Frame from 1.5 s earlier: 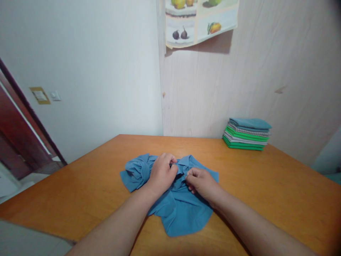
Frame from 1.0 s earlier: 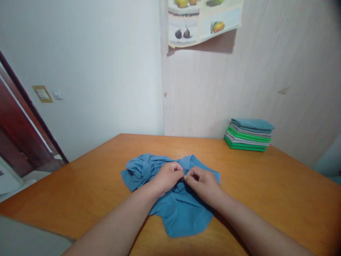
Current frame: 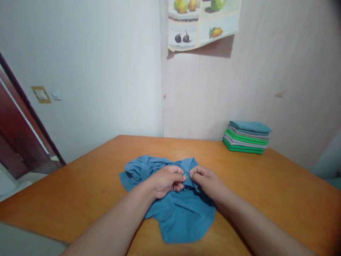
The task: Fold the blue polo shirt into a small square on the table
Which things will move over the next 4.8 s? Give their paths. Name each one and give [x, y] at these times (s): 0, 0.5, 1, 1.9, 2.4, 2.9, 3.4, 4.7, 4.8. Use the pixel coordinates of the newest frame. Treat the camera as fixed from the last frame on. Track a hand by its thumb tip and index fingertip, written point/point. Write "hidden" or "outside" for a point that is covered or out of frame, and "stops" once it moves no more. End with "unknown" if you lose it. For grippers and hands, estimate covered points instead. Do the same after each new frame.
blue polo shirt: [173, 197] [174, 197] [173, 198] [174, 198] [174, 198] [174, 198] [174, 199] [179, 193] [180, 192]
left hand: [189, 180]/[184, 178] [188, 179]/[183, 177] [188, 181]/[183, 178] [189, 180]/[184, 178] [185, 181]/[183, 179] [183, 180]/[185, 178] [188, 180]/[186, 175] [172, 169]/[170, 164] [167, 167]/[165, 166]
right hand: [190, 175]/[191, 179] [190, 174]/[192, 178] [191, 174]/[193, 179] [191, 173]/[193, 177] [190, 175]/[192, 179] [187, 178]/[190, 181] [188, 176]/[191, 179] [213, 167]/[211, 168] [216, 166]/[215, 167]

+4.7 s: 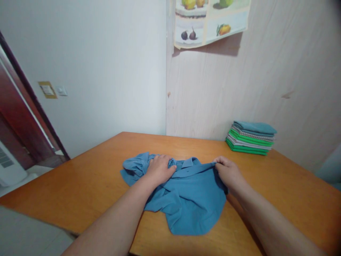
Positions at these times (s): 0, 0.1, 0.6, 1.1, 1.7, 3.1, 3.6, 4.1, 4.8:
blue polo shirt: [181, 191] [182, 189] [185, 179] [189, 196] [187, 189] [173, 178] [193, 176] [195, 178] [191, 173]
left hand: [175, 167]/[172, 162] [169, 164]/[168, 164] [160, 145]/[158, 148] [173, 158]/[170, 159] [163, 154]/[163, 156] [144, 145]/[142, 142] [144, 146]/[140, 144] [183, 162]/[182, 162] [181, 172]/[181, 175]
right hand: [216, 166]/[214, 167] [219, 165]/[217, 166] [229, 158]/[227, 156] unknown

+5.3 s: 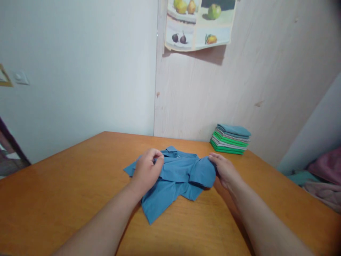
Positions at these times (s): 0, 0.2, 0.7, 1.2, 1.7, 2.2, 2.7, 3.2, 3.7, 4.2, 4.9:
blue polo shirt: [173, 178] [178, 178] [176, 178] [177, 176] [170, 177] [169, 178] [173, 177] [172, 176] [170, 180] stops
left hand: [161, 157]/[162, 159] [176, 171]/[177, 175] [174, 183]/[176, 176] [176, 180]/[176, 176] [184, 172]/[186, 169] [163, 152]/[166, 155] [149, 141]/[156, 147] [145, 141]/[158, 151] [168, 157]/[164, 164] [178, 175]/[176, 169] [174, 165]/[170, 166]
right hand: [209, 156]/[209, 153] [211, 157]/[212, 153] [201, 168]/[204, 172] [207, 156]/[204, 163] [191, 163]/[187, 169] [195, 170]/[193, 170] [204, 160]/[205, 167] [204, 160]/[204, 166] [199, 161]/[199, 160] [184, 175]/[181, 173] [184, 172]/[183, 176]

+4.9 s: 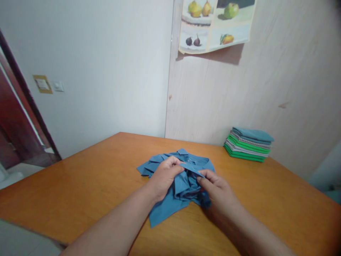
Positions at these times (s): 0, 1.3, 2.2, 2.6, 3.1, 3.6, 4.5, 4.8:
left hand: [186, 168]/[182, 168] [193, 173]/[189, 174] [193, 178]/[195, 179] [200, 183]/[196, 182] [196, 179]/[192, 182] [193, 178]/[188, 179] [192, 179]/[190, 175] [192, 180]/[190, 175]
right hand: [196, 177]/[195, 180] [204, 169]/[200, 169] [207, 167]/[202, 167] [206, 168]/[204, 167] [205, 170]/[204, 168] [203, 172]/[202, 162] [199, 177]/[200, 175] [199, 177]/[200, 174]

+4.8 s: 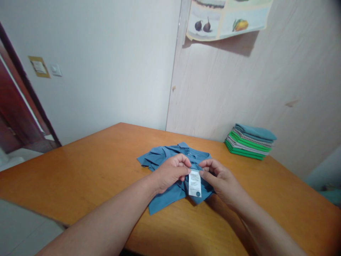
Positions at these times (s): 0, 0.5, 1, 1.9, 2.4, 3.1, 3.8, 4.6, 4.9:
left hand: [192, 172]/[190, 167] [193, 172]/[191, 168] [192, 173]/[191, 169] [192, 173]/[192, 171] [192, 173]/[192, 171] [191, 173]/[192, 171] [191, 174]/[192, 172] [194, 167]/[189, 170] [193, 165]/[188, 170]
right hand: [199, 170]/[200, 167] [200, 171]/[201, 167] [200, 172]/[201, 168] [200, 173]/[200, 169] [199, 174]/[200, 169] [200, 175]/[199, 169] [195, 180]/[193, 176] [193, 180]/[195, 186] [193, 179]/[199, 189]

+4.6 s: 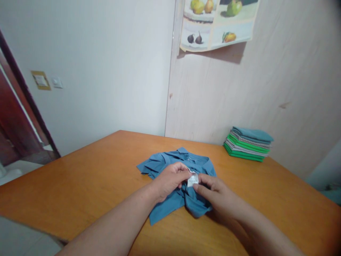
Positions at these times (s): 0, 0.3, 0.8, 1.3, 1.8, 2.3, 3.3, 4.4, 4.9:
left hand: [194, 173]/[190, 176] [192, 171]/[188, 176] [188, 167]/[186, 176] [187, 168]/[186, 177] [187, 165]/[187, 176] [187, 165]/[187, 176] [188, 165]/[187, 177] [186, 161]/[188, 173] [171, 173]/[170, 165]
right hand: [193, 186]/[196, 192] [193, 185]/[200, 196] [194, 188]/[201, 196] [194, 189]/[198, 195] [194, 190]/[196, 195] [194, 190]/[197, 195] [194, 190]/[197, 195] [199, 179]/[199, 191] [206, 182]/[209, 179]

